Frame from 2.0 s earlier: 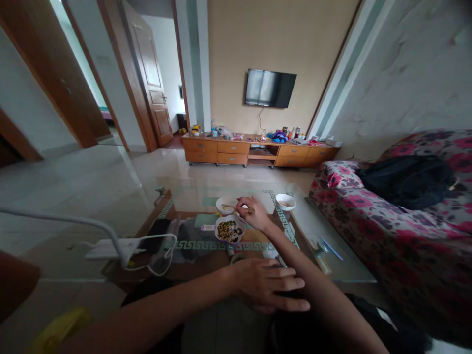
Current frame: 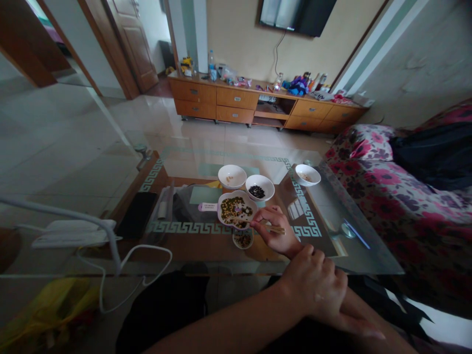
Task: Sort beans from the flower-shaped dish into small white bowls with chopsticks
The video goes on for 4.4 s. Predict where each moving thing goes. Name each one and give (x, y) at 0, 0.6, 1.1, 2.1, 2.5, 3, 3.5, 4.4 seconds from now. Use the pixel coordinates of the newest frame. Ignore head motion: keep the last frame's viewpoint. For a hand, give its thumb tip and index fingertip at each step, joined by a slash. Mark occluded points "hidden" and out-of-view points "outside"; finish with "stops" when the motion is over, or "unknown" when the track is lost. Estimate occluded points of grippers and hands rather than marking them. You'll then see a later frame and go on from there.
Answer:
wooden chopsticks: (264, 227) (263, 228) (265, 227) (267, 221) (267, 221) (266, 220) (265, 219) (272, 216)
left hand: (378, 335)/(328, 280) (379, 347)/(331, 283) (387, 350)/(330, 283) outside/(339, 286) outside/(337, 284) outside/(336, 284) outside/(335, 284) outside/(340, 286)
right hand: (251, 222)/(256, 228) (250, 224)/(256, 230) (251, 222)/(257, 228) (256, 219)/(261, 224) (254, 217)/(260, 223) (255, 217)/(260, 223) (254, 217)/(260, 224) (263, 214)/(270, 222)

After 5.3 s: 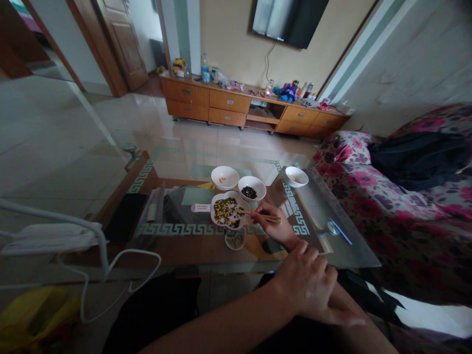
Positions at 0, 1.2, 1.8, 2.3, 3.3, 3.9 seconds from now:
wooden chopsticks: (260, 215) (278, 204) (261, 216) (261, 216) (258, 218) (257, 219)
left hand: (371, 338)/(323, 275) (374, 351)/(326, 282) (368, 344)/(325, 282) (371, 348)/(325, 282) (365, 339)/(320, 279) (363, 333)/(319, 276)
right hand: (251, 213)/(255, 219) (271, 197)/(272, 207) (255, 213)/(258, 222) (254, 213)/(258, 220) (248, 217)/(253, 223) (248, 216)/(252, 224)

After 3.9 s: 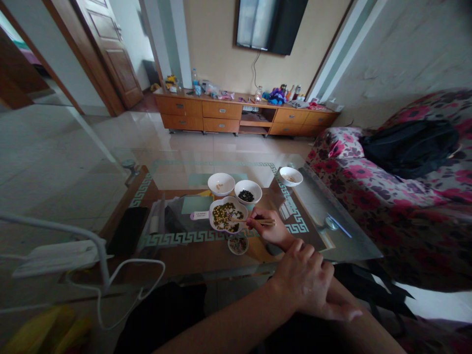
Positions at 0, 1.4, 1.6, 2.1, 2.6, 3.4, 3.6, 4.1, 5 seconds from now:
wooden chopsticks: (255, 221) (269, 212) (262, 219) (260, 222) (259, 220) (267, 210) (290, 205) (296, 216) (289, 216)
left hand: (366, 324)/(320, 272) (376, 338)/(327, 278) (374, 335)/(327, 276) (372, 333)/(325, 275) (367, 322)/(325, 276) (355, 313)/(328, 272) (289, 227)/(284, 224) (229, 209)/(231, 212) (224, 207)/(228, 206)
right hand: (245, 219)/(250, 226) (260, 206)/(263, 215) (251, 216)/(258, 224) (249, 220)/(255, 227) (249, 218)/(256, 226) (262, 204)/(265, 213) (278, 195)/(277, 203) (293, 208)/(289, 214) (284, 208)/(282, 216)

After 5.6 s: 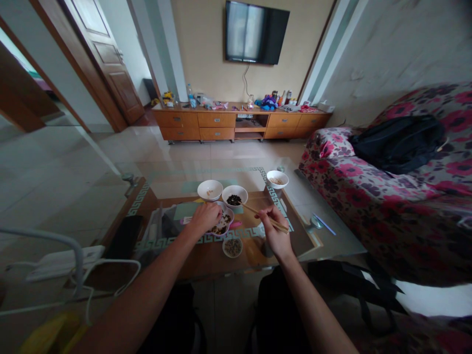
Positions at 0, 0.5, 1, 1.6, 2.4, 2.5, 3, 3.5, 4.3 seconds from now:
wooden chopsticks: (265, 217) (284, 228) (232, 214) (239, 206) (247, 207) (246, 208) (240, 213) (239, 213) hidden
left hand: (217, 215)/(218, 218) (238, 292)/(241, 291) (236, 243)/(233, 250) (170, 331)/(176, 341) (172, 207)/(165, 202) stops
right hand: (260, 210)/(261, 218) (276, 218)/(273, 221) (226, 212)/(230, 219) (228, 217)/(235, 218) (236, 208)/(243, 212) (237, 210)/(243, 214) (233, 214)/(239, 219) (232, 214)/(239, 221) unknown

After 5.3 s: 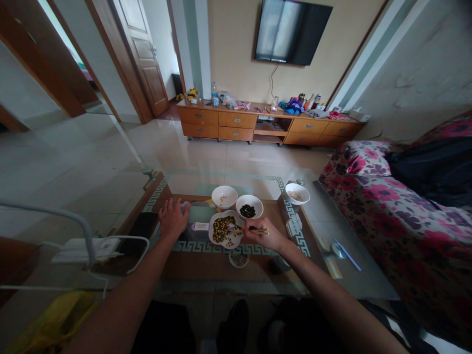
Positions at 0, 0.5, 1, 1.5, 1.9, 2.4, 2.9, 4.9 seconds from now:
wooden chopsticks: (251, 229) (276, 205) (248, 230) (245, 234) (245, 234) (246, 234) (255, 225) hidden
left hand: (187, 205)/(179, 200) (187, 206)/(179, 200) (187, 206)/(180, 201) (188, 206)/(180, 200) (188, 206)/(180, 201) (188, 206)/(180, 201) (188, 206)/(180, 201) (225, 200)/(223, 192)
right hand: (242, 232)/(249, 238) (266, 203)/(271, 212) (237, 230)/(244, 238) (234, 233)/(240, 241) (235, 233)/(242, 240) (234, 234)/(242, 241) (244, 223)/(248, 231) unknown

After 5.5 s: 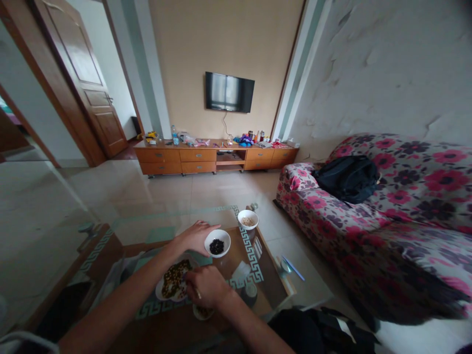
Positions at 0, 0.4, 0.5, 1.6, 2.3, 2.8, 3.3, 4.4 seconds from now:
wooden chopsticks: (195, 286) (192, 293) (194, 291) (210, 262) (214, 262) (208, 265) stops
white bowl of black beans: (218, 243) (244, 240) (248, 240) stops
white bowl with a few pale beans: (189, 235) (189, 234) (189, 234) (197, 236) (201, 242) stops
left hand: (207, 257)/(221, 227) (236, 257)/(243, 222) (242, 256)/(248, 218) (190, 243)/(188, 234) (171, 263)/(171, 247) outside outside outside
right hand: (187, 287)/(190, 283) (183, 291)/(188, 285) (186, 289)/(189, 285) (200, 266)/(205, 271) (204, 263)/(211, 268) (197, 267)/(202, 272) (193, 266)/(201, 272) (196, 269)/(201, 274)

